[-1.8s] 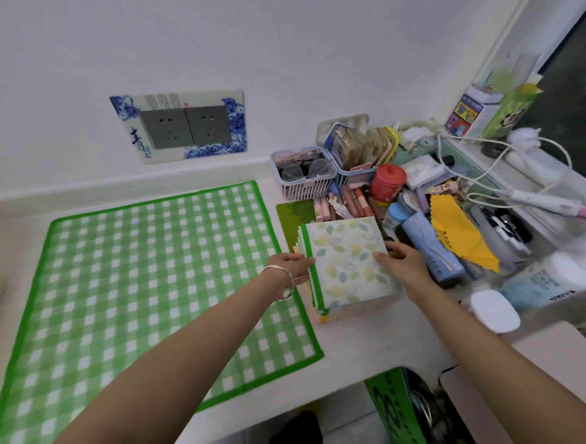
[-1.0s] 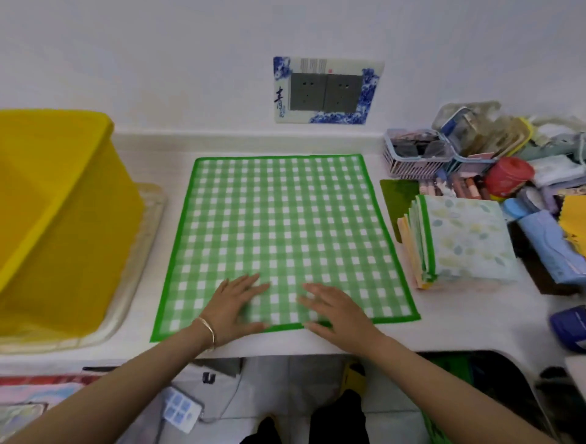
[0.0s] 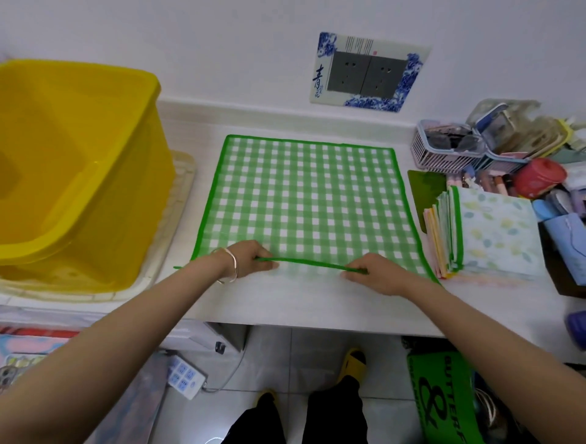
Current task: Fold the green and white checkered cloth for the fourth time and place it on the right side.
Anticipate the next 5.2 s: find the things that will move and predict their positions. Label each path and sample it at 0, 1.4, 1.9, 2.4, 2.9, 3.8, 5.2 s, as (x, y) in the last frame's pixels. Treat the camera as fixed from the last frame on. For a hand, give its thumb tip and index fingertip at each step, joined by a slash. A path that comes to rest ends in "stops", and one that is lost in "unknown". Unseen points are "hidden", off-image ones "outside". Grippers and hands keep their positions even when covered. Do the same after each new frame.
green and white checkered cloth: (309, 209) (313, 221) (312, 219) (313, 219) (316, 221) (314, 220) (321, 221)
left hand: (278, 264)/(263, 274) (307, 236)/(306, 217) (307, 235)/(306, 213) (307, 236)/(305, 215) (263, 237)/(258, 215) (288, 272)/(299, 252) (280, 215)/(256, 213)
right hand: (340, 272)/(355, 285) (317, 229)/(317, 218) (364, 242)/(365, 223) (333, 232)/(334, 216) (311, 235)/(313, 218) (345, 271)/(336, 265) (358, 222)/(378, 221)

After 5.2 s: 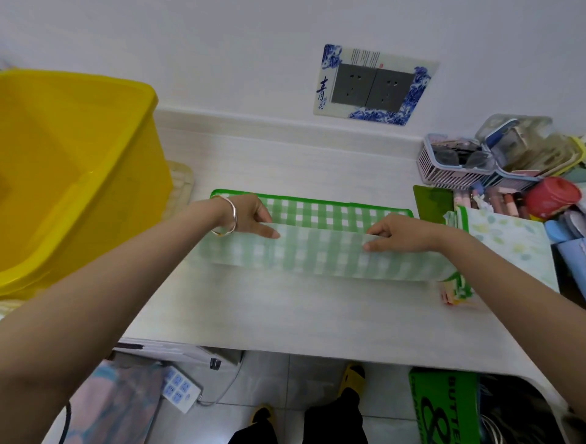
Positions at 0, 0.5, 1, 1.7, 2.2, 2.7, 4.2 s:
green and white checkered cloth: (322, 240) (315, 226) (310, 232) (310, 229) (306, 230) (308, 229) (299, 233)
left hand: (279, 236)/(254, 233) (288, 191)/(286, 179) (305, 222)/(300, 200) (303, 218)/(300, 198) (303, 217)/(300, 199) (298, 217)/(298, 201) (280, 217)/(278, 206)
right hand: (361, 245)/(382, 245) (349, 204)/(346, 200) (338, 207)/(335, 196) (335, 229)/(332, 213) (384, 227)/(387, 213) (310, 215)/(312, 202) (324, 239)/(321, 247)

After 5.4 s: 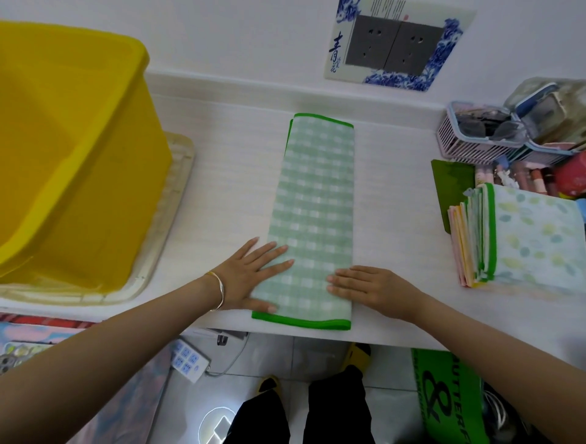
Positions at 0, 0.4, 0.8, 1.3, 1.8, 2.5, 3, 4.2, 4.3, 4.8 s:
green and white checkered cloth: (314, 215) (313, 217) (314, 206) (321, 185) (319, 181) (317, 175) (317, 178) (319, 234) stops
left hand: (278, 303)/(288, 257) (272, 319)/(290, 256) (272, 290)/(285, 250) (283, 236)/(275, 237) (278, 224)/(273, 219) (305, 257)/(307, 227) (293, 245)/(289, 227) (251, 282)/(300, 266) (260, 289)/(303, 274) (274, 256)/(289, 235)
right hand: (350, 286)/(330, 284) (349, 286)/(331, 278) (361, 271)/(345, 258) (347, 233)/(347, 240) (350, 218)/(358, 221) (314, 258)/(314, 228) (350, 262)/(354, 232) (353, 287)/(340, 264) (360, 280)/(339, 259) (347, 259)/(337, 242)

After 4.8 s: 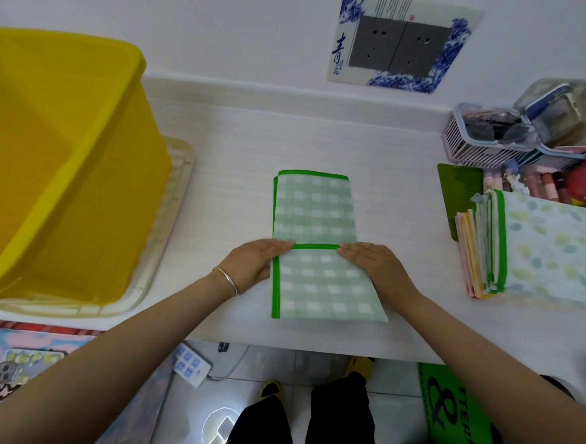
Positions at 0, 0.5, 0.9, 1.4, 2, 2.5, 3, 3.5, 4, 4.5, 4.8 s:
green and white checkered cloth: (318, 245) (319, 200) (314, 206) (316, 206) (315, 206) (316, 206) (323, 218) (477, 193) (572, 228) (549, 248) (544, 249)
stack of folded cloths with leaf-print cloth: (535, 247) (535, 247) (535, 247) (535, 247) (535, 247) (535, 247) (535, 247) (535, 247) (535, 247) (535, 247) (522, 282)
left hand: (275, 266)/(290, 244) (282, 232)/(269, 241) (283, 229)/(268, 221) (286, 253)/(293, 229) (305, 255)/(309, 230) (283, 223)/(277, 216) (291, 215)/(292, 223) (431, 174)/(434, 172) (527, 213)/(506, 204) (516, 226)/(479, 222) (518, 226)/(493, 234)
right hand: (350, 270)/(339, 251) (340, 230)/(346, 232) (338, 228)/(356, 225) (298, 258)/(299, 232) (340, 261)/(345, 229) (346, 238)/(355, 217) (342, 221)/(347, 223) (511, 207)/(516, 185) outside outside/(574, 237) (578, 240)/(562, 234)

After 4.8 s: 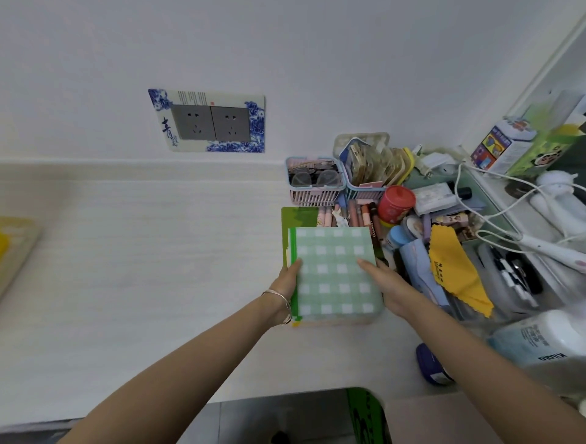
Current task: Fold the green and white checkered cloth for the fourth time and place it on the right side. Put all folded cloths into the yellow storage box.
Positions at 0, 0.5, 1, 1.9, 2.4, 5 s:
green and white checkered cloth: (335, 272) (334, 271) (331, 274) (251, 247) outside outside
stack of folded cloths with leaf-print cloth: (335, 302) (335, 299) (333, 299) (251, 281) outside outside
left hand: (303, 257)/(301, 265) (311, 253)/(306, 279) (308, 256)/(313, 276) (217, 227)/(235, 249) outside outside
right hand: (356, 260)/(354, 256) (350, 262)/(342, 268) (344, 267)/(338, 274) (267, 232)/(263, 241) outside outside

